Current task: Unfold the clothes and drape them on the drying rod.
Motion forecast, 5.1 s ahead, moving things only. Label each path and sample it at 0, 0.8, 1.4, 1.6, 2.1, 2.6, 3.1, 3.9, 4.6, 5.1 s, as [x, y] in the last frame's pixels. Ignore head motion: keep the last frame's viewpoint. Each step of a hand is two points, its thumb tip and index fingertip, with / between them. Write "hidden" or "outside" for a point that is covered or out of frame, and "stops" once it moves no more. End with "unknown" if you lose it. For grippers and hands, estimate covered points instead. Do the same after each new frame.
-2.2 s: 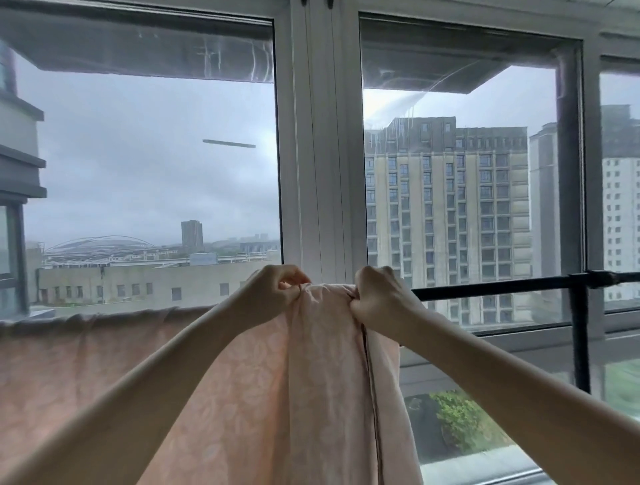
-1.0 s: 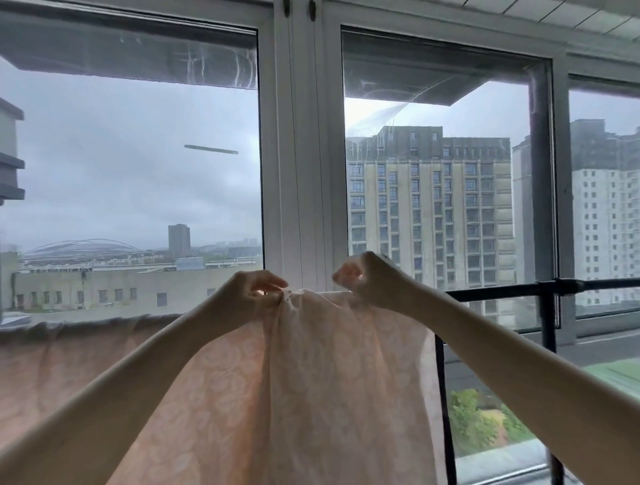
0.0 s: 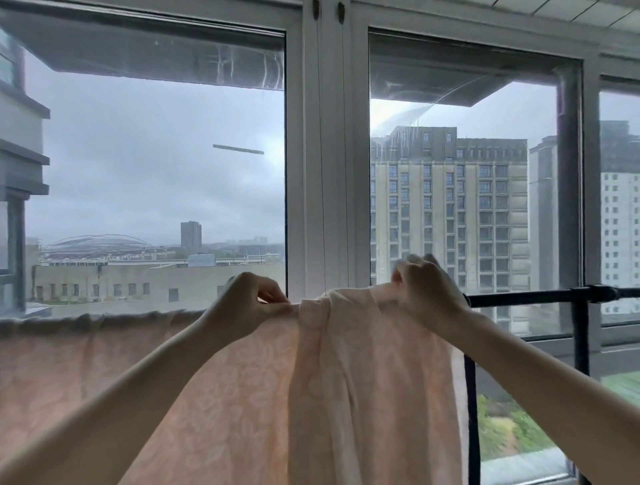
pink patterned sheet with navy trim: [260, 392] [249, 394] [250, 394] [250, 399] [246, 405] [263, 412] [285, 408] [280, 393] [276, 403] [281, 406]
left hand: [296, 309]/[290, 308] [281, 303]/[279, 305] [234, 305]/[238, 307] [266, 304]/[269, 307] [259, 308]/[266, 299] [271, 297]/[272, 303] [303, 305]/[312, 304] [284, 299]/[282, 306] [286, 300]/[284, 306] [283, 305]/[283, 307]
right hand: [399, 281]/[397, 278] [333, 301]/[335, 299] [417, 283]/[413, 288] [351, 287]/[349, 276] [333, 297]/[332, 298] [419, 283]/[411, 286] [400, 291]/[400, 291] [422, 292]/[410, 290] [358, 298]/[355, 297] [378, 295]/[378, 289]

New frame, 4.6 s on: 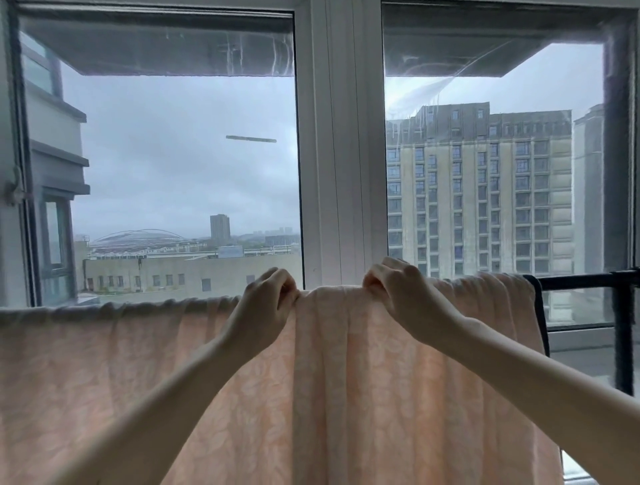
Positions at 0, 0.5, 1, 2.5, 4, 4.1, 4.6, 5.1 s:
pink patterned sheet with navy trim: [285, 390] [290, 393] [283, 397] [292, 388] [401, 383] [410, 381] [415, 369] [417, 376]
left hand: [294, 288]/[292, 295] [291, 293]/[291, 295] [283, 299]/[287, 293] [313, 295]/[313, 296] [380, 268]/[379, 283] [423, 270]/[419, 284] [416, 275]/[414, 290] [490, 283]/[482, 279]
right hand: [368, 286]/[365, 285] [389, 282]/[390, 276] [372, 282]/[369, 283] [367, 287]/[370, 289] [505, 270]/[505, 278] [499, 272]/[498, 277] [519, 276]/[508, 278] [500, 280]/[493, 280]

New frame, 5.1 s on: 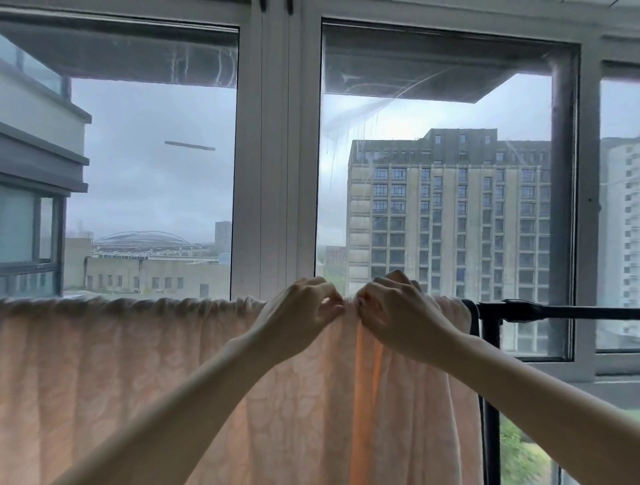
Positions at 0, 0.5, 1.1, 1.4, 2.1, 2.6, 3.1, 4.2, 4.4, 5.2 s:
pink patterned sheet with navy trim: [245, 398] [237, 402] [255, 402] [251, 406] [292, 407] [351, 431] [364, 441] [383, 414] [384, 415] [402, 398]
left hand: [344, 304]/[343, 299] [274, 292]/[276, 300] [340, 302]/[339, 301] [307, 299]/[306, 302] [362, 315]/[357, 299] [438, 299]/[428, 295] [418, 296]/[425, 301] [468, 297]/[466, 300] [450, 289]/[456, 293] [455, 273]/[464, 281]
right hand: [356, 301]/[357, 301] [390, 302]/[393, 300] [399, 312]/[398, 297] [417, 314]/[419, 304] [440, 319]/[440, 297] [488, 307]/[475, 295] [470, 297]/[462, 300] [496, 298]/[496, 298] [531, 275]/[532, 284] [546, 269]/[538, 267]

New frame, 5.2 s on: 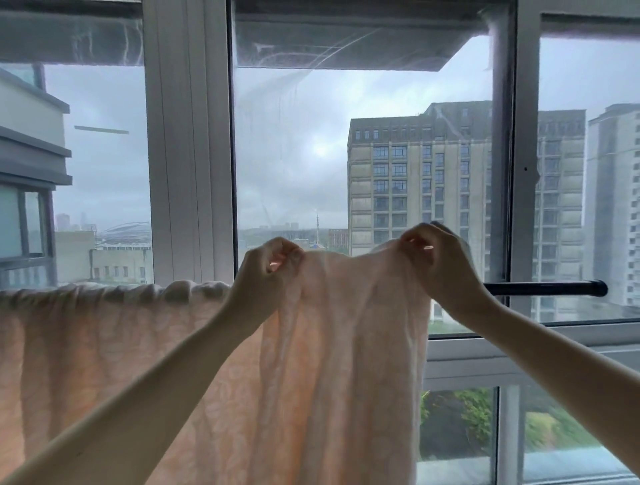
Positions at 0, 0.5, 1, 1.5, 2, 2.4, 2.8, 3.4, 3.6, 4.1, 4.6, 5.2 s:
pink patterned sheet with navy trim: [220, 385] [249, 389] [248, 382] [270, 389] [296, 396] [328, 380] [363, 406] [369, 446] [380, 451] [398, 469] [389, 466] [360, 484]
left hand: [300, 253]/[307, 261] [353, 280]/[351, 283] [334, 280]/[340, 277] [355, 282]/[354, 279] [379, 266]/[385, 269] [387, 262]/[393, 262] [397, 288]/[409, 290] [513, 343]/[494, 332] [514, 331]/[503, 326] [521, 327]/[500, 327] [485, 344]/[487, 348] [474, 437]/[498, 472]
right hand: [406, 245]/[398, 244] [379, 278]/[381, 279] [394, 290]/[385, 273] [442, 283]/[438, 282] [451, 262]/[446, 258] [480, 260]/[476, 260] [490, 302]/[484, 303] [493, 326]/[488, 318] [485, 327]/[479, 328] [500, 342]/[483, 334] [504, 352]/[490, 341] [497, 459]/[497, 466]

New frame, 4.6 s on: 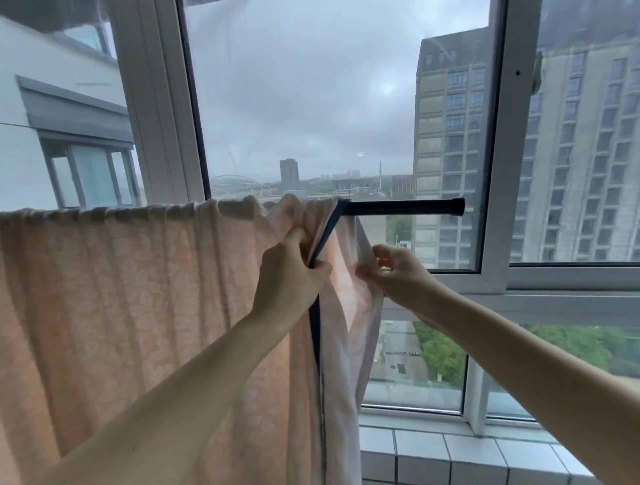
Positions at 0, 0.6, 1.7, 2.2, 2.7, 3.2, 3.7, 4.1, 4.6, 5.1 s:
pink patterned sheet with navy trim: [185, 335] [194, 353] [174, 378] [162, 395] [163, 396] [163, 390] [166, 383] [167, 377] [165, 395] [177, 407]
left hand: [323, 258]/[315, 260] [322, 339]/[311, 361] [295, 401]/[290, 415] [297, 424]/[290, 452] [305, 384]/[301, 405] [321, 359]/[314, 372] [332, 352]/[321, 362] [243, 266]/[208, 248] [237, 282]/[226, 294] [253, 313]/[239, 329]
right hand: [356, 268]/[353, 259] [351, 361]/[350, 367] [384, 408]/[383, 415] [379, 399]/[372, 391] [353, 378]/[351, 379] [363, 314]/[362, 325] [363, 279]/[365, 275] [325, 247]/[352, 242] [351, 263]/[356, 281] [367, 289]/[376, 301]

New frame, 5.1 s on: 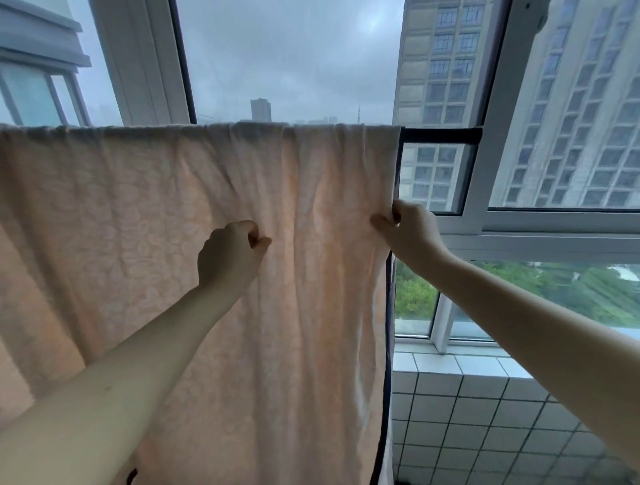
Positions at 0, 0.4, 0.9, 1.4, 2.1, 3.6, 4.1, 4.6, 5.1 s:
pink patterned sheet with navy trim: [205, 315] [214, 287] [239, 248] [240, 226] [250, 219] [272, 216] [273, 215] [264, 218] [248, 213]
left hand: [267, 236]/[256, 250] [284, 164]/[285, 163] [364, 125]/[362, 128] [334, 115]/[336, 125] [368, 124]/[368, 124] [357, 122]/[352, 119] [348, 136]/[348, 125] [290, 117]/[293, 120] [281, 124]/[286, 126]
right hand: [376, 214]/[383, 226] [390, 161]/[393, 152] [424, 94]/[422, 98] [386, 134]/[379, 130] [391, 134]/[396, 126] [447, 117]/[443, 115] [398, 129]/[399, 124] [418, 112]/[414, 116] [361, 123]/[354, 125]

